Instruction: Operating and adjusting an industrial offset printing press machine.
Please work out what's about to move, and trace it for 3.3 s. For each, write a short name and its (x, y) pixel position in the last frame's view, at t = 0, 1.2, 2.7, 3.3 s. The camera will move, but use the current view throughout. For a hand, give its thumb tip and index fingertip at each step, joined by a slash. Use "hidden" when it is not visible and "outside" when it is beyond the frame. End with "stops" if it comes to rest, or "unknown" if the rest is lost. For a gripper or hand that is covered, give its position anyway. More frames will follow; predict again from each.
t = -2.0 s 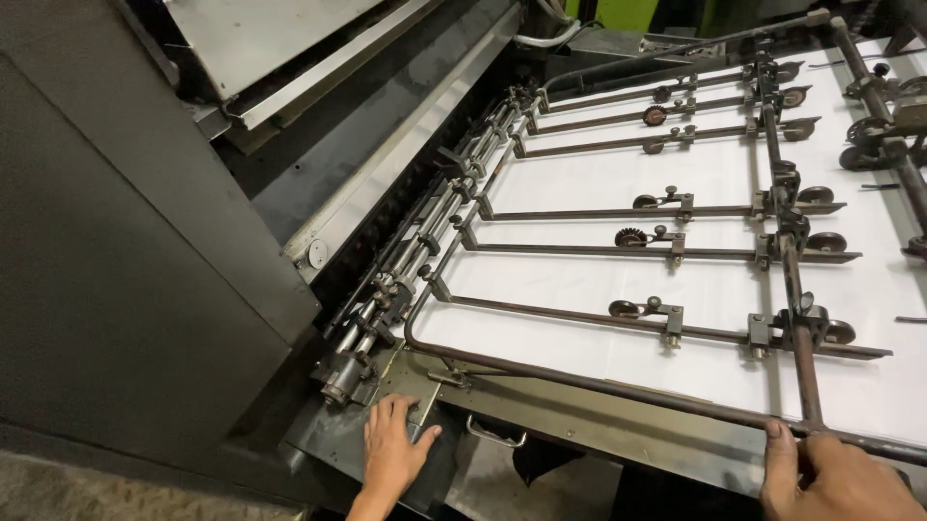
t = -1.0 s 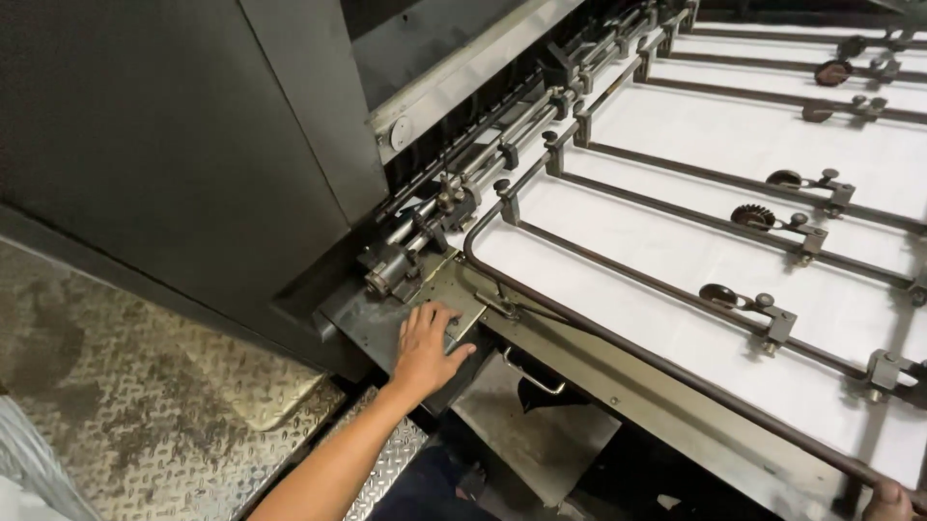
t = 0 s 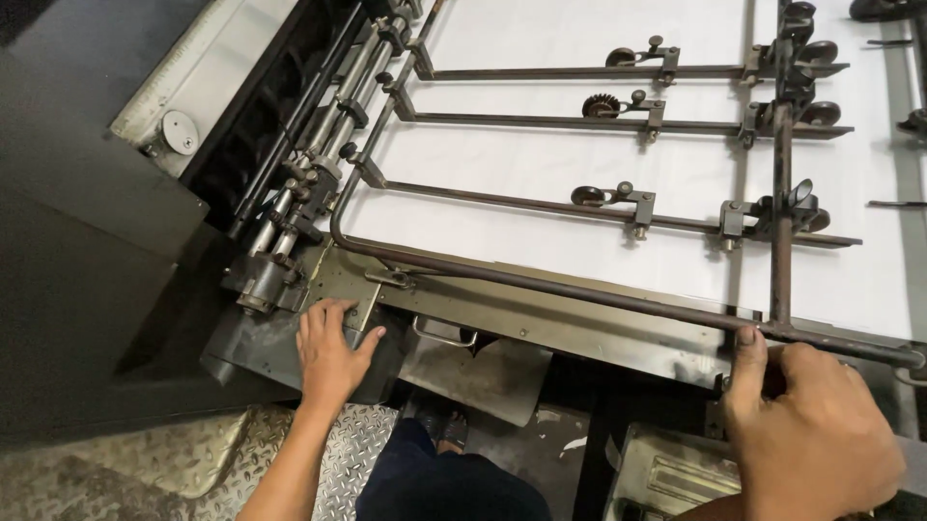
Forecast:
right hand: (760, 351)/(780, 390) (770, 385)/(782, 400) (768, 373)/(786, 408) (766, 369)/(782, 396)

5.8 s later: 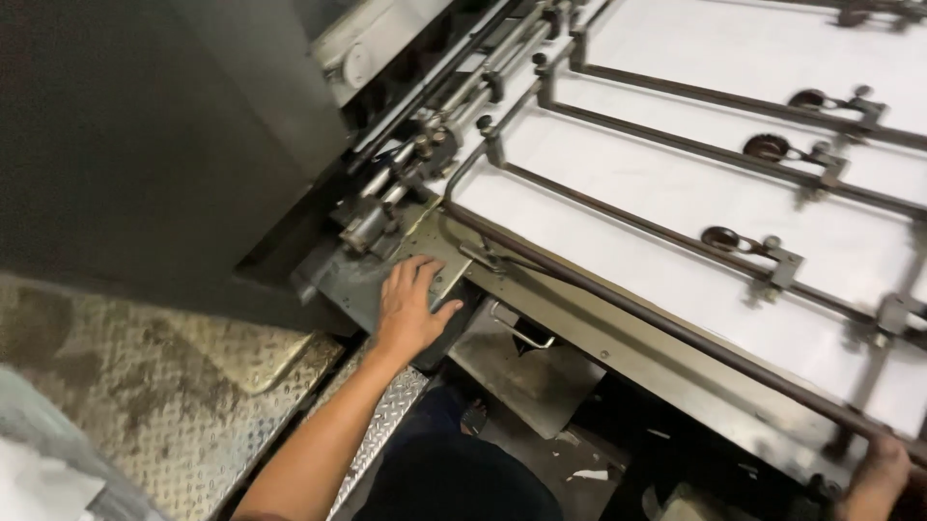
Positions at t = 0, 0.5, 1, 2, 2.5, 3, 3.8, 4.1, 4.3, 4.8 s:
left hand: (453, 306)/(434, 263) (428, 298)/(411, 263) (428, 302)/(410, 265) (434, 304)/(417, 265) (432, 323)/(412, 279) (442, 323)/(422, 277) (453, 332)/(434, 283) (444, 327)/(422, 279) stops

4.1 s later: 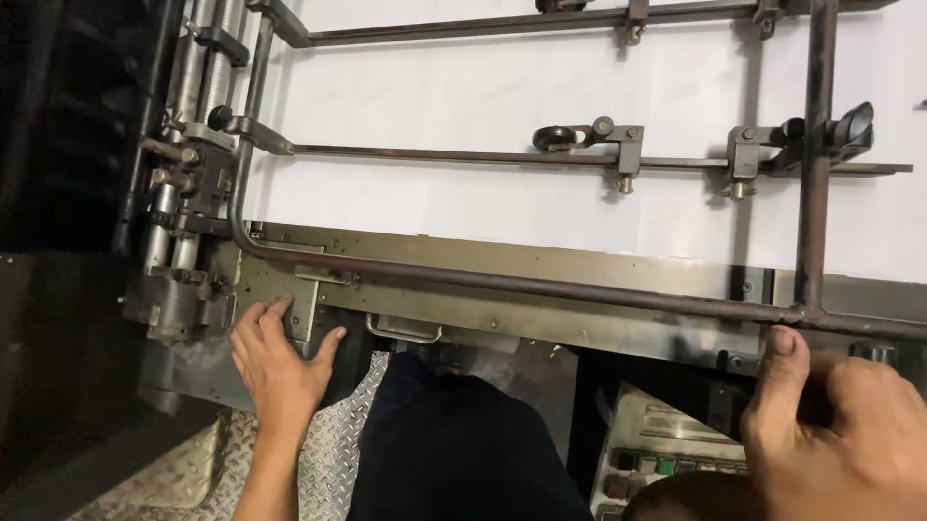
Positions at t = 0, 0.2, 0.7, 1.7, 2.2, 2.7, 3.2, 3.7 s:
right hand: (788, 353)/(798, 391) (779, 370)/(779, 393) (761, 353)/(761, 362) (798, 306)/(823, 355) (790, 302)/(807, 339) (771, 303)/(791, 335) (759, 299)/(784, 345) (734, 301)/(765, 361)

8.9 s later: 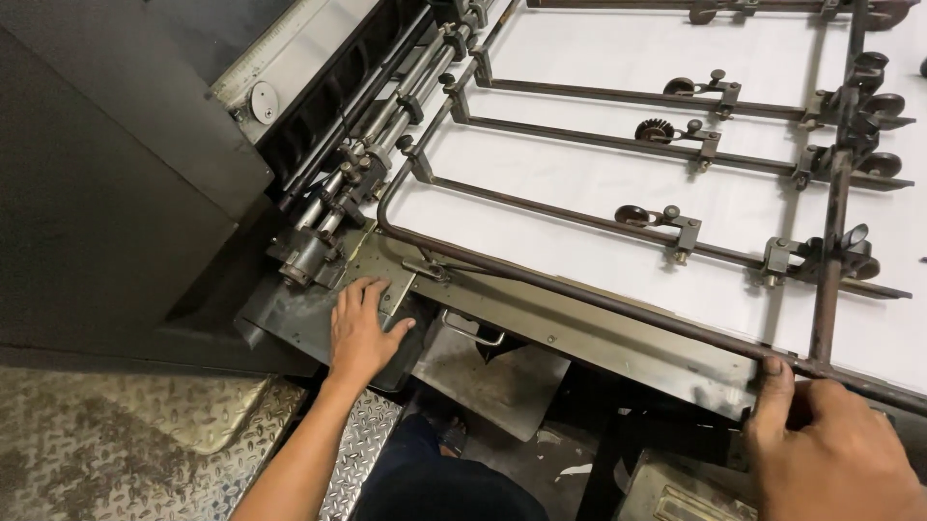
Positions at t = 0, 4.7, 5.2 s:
left hand: (409, 325)/(383, 281) (387, 333)/(346, 290) (383, 334)/(343, 294)

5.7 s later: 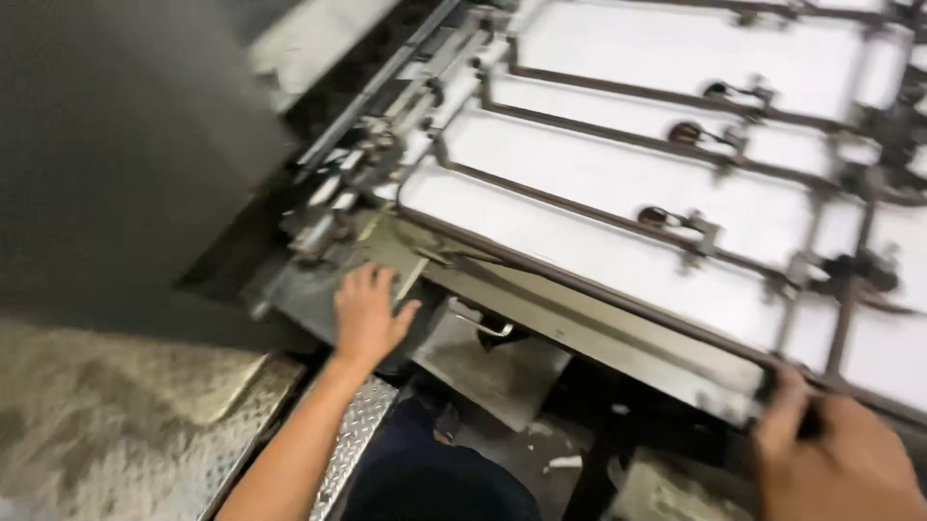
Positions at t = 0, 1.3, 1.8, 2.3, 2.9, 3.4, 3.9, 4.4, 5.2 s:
left hand: (413, 305)/(386, 270) (396, 282)/(373, 252) (426, 278)/(411, 258) unknown
right hand: (767, 402)/(791, 454) (817, 384)/(845, 397) outside outside outside outside outside outside outside

